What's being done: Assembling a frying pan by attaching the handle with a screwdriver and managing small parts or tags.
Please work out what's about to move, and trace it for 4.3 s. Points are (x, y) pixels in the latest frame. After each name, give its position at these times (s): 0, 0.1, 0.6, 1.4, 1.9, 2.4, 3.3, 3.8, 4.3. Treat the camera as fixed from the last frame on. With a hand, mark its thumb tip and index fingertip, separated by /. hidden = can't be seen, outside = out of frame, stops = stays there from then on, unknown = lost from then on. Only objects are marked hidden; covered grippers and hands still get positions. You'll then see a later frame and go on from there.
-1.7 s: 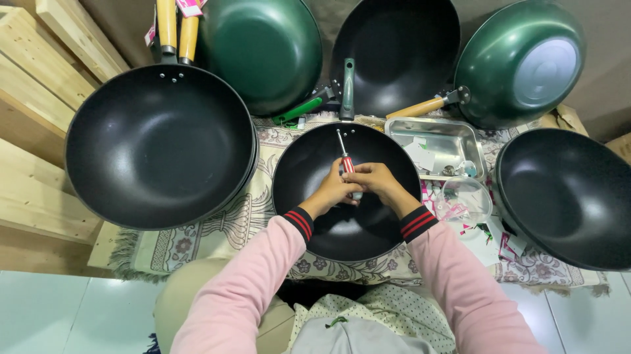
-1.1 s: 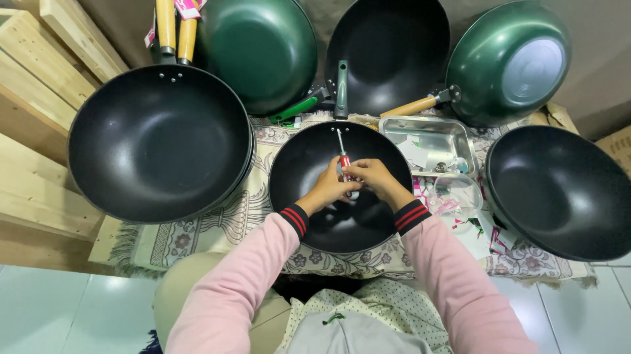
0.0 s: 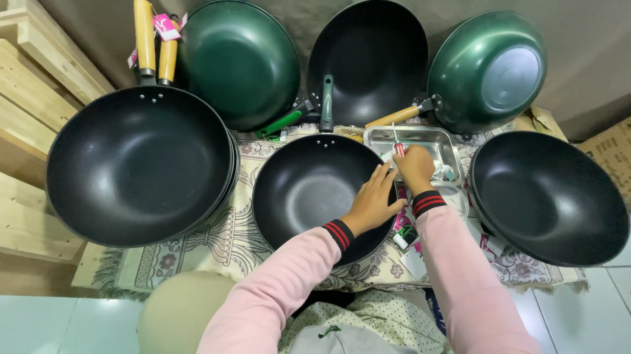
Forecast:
black wok with dark green handle: (324, 201) (325, 201) (325, 200) (320, 207) (319, 209) (311, 225) (305, 218) stops
left hand: (405, 201)/(396, 172) (404, 207)/(398, 176) (403, 218)/(400, 187) (322, 172)/(311, 138) (319, 170)/(315, 140) (333, 171)/(338, 155) (339, 144)/(340, 142) (338, 141)/(334, 143) (339, 141)/(341, 138)
right hand: (395, 156)/(405, 156) (398, 153)/(406, 151) (387, 145)/(386, 149) (372, 165)/(376, 161) (373, 166)/(364, 155) (350, 167)/(358, 171) (354, 146)/(351, 142) (347, 143)/(347, 145) (348, 135)/(348, 136)

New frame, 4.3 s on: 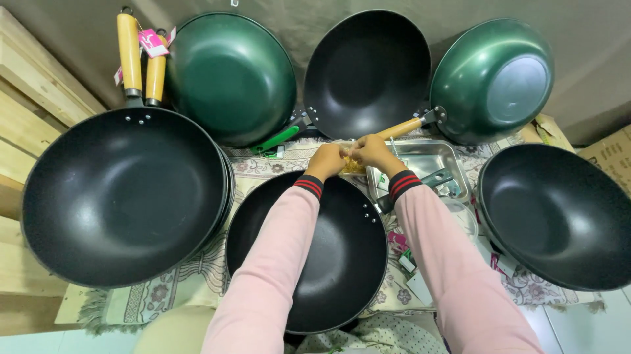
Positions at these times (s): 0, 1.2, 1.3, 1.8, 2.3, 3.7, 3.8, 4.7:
thin gold string: hidden (348, 143) (348, 145) hidden hidden (355, 142) (355, 142) (336, 168)
left hand: (342, 161)/(345, 156) (334, 148)/(334, 147) (335, 149)/(335, 149) (344, 151)/(342, 151) (340, 155)/(340, 158) (352, 141)/(353, 144) (351, 140)/(352, 143) (335, 162)/(336, 164)
right hand: (352, 154)/(351, 154) (362, 140)/(361, 139) (361, 142)/(361, 142) (352, 160)/(349, 156) (351, 152)/(352, 153) (359, 138)/(358, 138) (358, 139)/(358, 138) (338, 172)/(334, 157)

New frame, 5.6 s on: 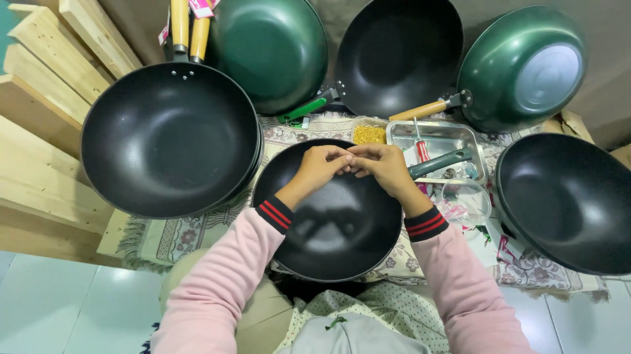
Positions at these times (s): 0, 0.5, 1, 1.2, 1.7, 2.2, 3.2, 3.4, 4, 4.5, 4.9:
thin gold string: (351, 157) (355, 148) (353, 145) (353, 145) (352, 146) (345, 166) (369, 160) (381, 159) (429, 183) hidden hidden
left hand: (350, 158)/(352, 156) (343, 150)/(344, 151) (336, 143)/(336, 143) (335, 142)/(332, 143) (333, 138)/(335, 141) (347, 154)/(347, 156) (360, 156)/(358, 161) (363, 152)/(363, 156) (429, 187)/(425, 187) (417, 197)/(413, 198) (419, 196)/(416, 196)
right hand: (351, 162)/(349, 150) (366, 150)/(367, 146) (368, 149)/(370, 146) (370, 149)/(372, 147) (370, 151)/(369, 152) (346, 160)/(345, 145) (377, 163)/(376, 163) (399, 162)/(397, 163) (427, 188)/(424, 188) (408, 197)/(412, 199) (404, 195)/(412, 200)

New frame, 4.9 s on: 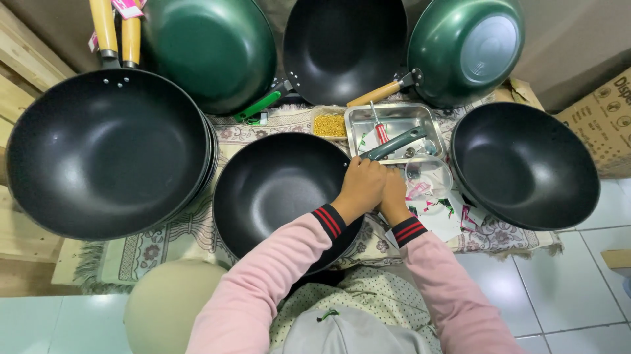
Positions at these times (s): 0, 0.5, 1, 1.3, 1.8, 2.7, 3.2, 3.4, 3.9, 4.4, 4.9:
thin gold string: hidden hidden (309, 183) (283, 167) (282, 173) hidden hidden hidden hidden hidden hidden
pink and white paper tag: hidden hidden (320, 155) (289, 158) (281, 161) stops
left hand: (382, 176)/(379, 176) (357, 165)/(354, 168) (302, 169)/(302, 171) (277, 164)/(280, 169) (277, 165)/(278, 169) (276, 168)/(274, 169) (274, 167)/(272, 172) (269, 165)/(269, 169) (273, 166)/(271, 171) (278, 170)/(276, 173) (276, 170)/(275, 170)
right hand: (371, 177)/(379, 180) (393, 167)/(389, 161) (319, 156)/(326, 148) (290, 160)/(287, 168) (281, 165)/(278, 176) (276, 174)/(280, 173) (279, 178)/(280, 172) (281, 177)/(279, 171) stops

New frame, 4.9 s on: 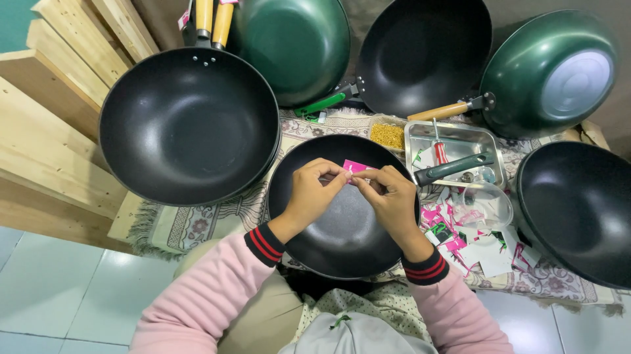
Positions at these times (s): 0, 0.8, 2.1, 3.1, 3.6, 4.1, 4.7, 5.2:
pink and white paper tag: (357, 169) (353, 173) (352, 176) (352, 177) (349, 170) (345, 172) (344, 180) (344, 183)
left hand: (348, 174)/(346, 175) (347, 183)/(347, 161) (342, 174)/(352, 166) (350, 175)/(351, 164) (344, 173)/(337, 163) (338, 166)/(327, 159) (329, 160)/(319, 156) (325, 159)/(313, 152)

